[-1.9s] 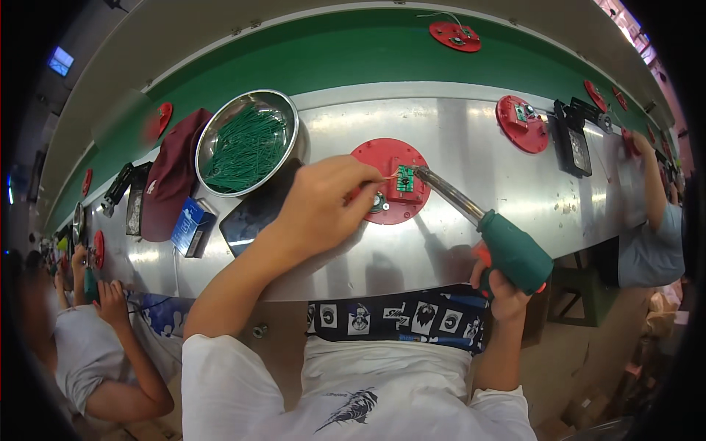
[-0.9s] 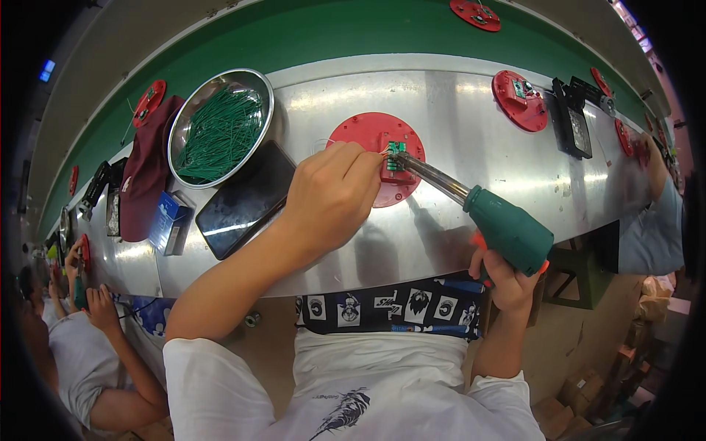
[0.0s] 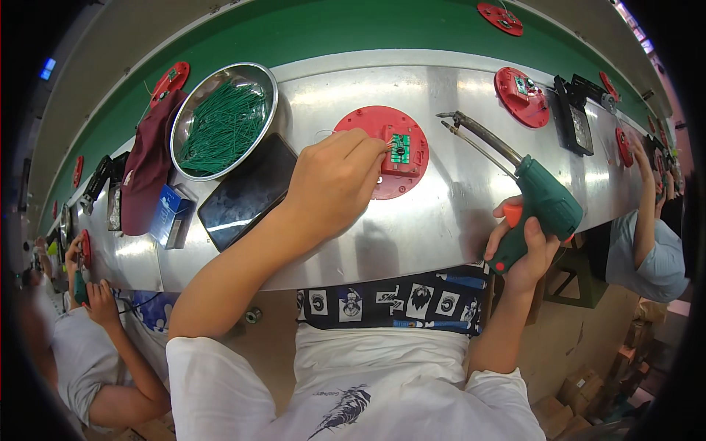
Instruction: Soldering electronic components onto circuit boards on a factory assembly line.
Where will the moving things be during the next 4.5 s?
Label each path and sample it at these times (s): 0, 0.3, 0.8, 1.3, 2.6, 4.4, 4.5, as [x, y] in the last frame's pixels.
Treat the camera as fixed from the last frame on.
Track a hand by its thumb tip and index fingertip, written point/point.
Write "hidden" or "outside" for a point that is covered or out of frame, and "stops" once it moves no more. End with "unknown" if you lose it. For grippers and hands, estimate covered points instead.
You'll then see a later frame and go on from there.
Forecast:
green soldering gun: [543, 198] [544, 198] [524, 215] [509, 212] [534, 200] [574, 209] [574, 207]
red disc with circuit board: [381, 152] [377, 151] [377, 151] [376, 151] [379, 152] [470, 15] [470, 15]
red disc with circuit board: [171, 82] [171, 82] [171, 82] [171, 82] [171, 82] [357, 53] [359, 68]
left hand: [378, 160]/[381, 151] [372, 153]/[371, 145] [371, 159]/[378, 149] [373, 161]/[376, 151] [369, 160]/[376, 150] [345, 30]/[338, 35] [351, 47]/[344, 50]
right hand: [536, 217]/[522, 187] [538, 214]/[522, 190] [503, 242]/[503, 203] [492, 239]/[488, 210] [521, 224]/[510, 191] [567, 213]/[542, 200] [568, 212]/[542, 200]

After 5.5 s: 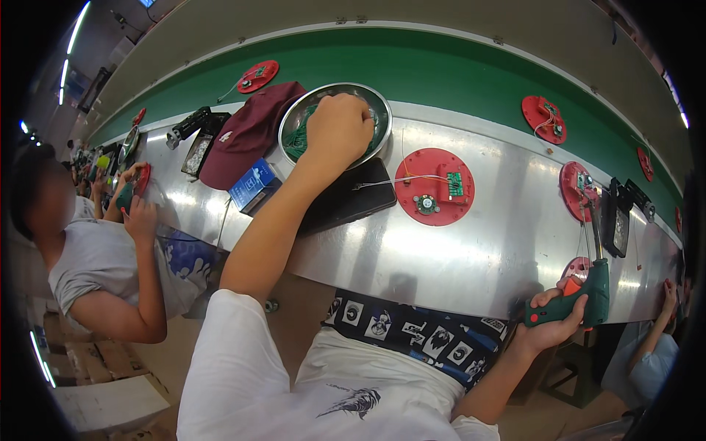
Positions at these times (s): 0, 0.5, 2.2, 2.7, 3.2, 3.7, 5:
green soldering gun: [593, 292] [592, 290] [554, 255] [543, 261] [536, 258] [538, 256] [563, 260]
red disc with circuit board: [435, 186] [435, 186] hidden [437, 185] [439, 185] [440, 183] [450, 184]
right hand: [587, 298]/[572, 280] [582, 294]/[570, 275] [537, 271]/[541, 241] [527, 279]/[531, 250] [516, 278]/[520, 253] [520, 275]/[521, 254] [546, 275]/[550, 251]

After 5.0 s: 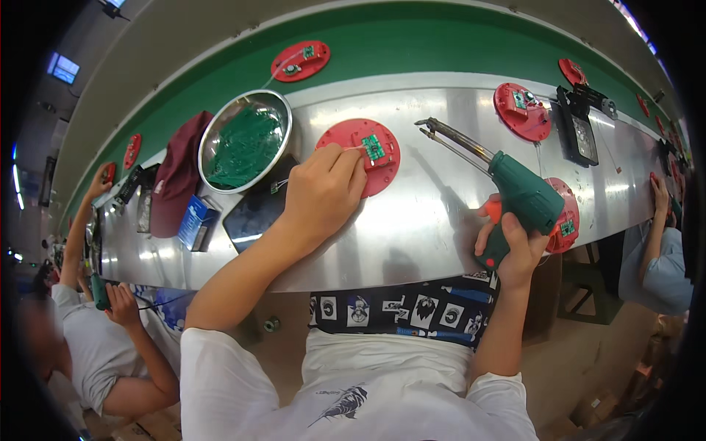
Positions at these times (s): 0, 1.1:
green soldering gun: [523, 193] [570, 203]
red disc with circuit board: [357, 158] [450, 40]
red disc with circuit board: [300, 61] [399, 175]
left hand: [363, 166]/[360, 154] [361, 157]/[349, 138]
right hand: [507, 215]/[505, 187] [561, 208]/[540, 195]

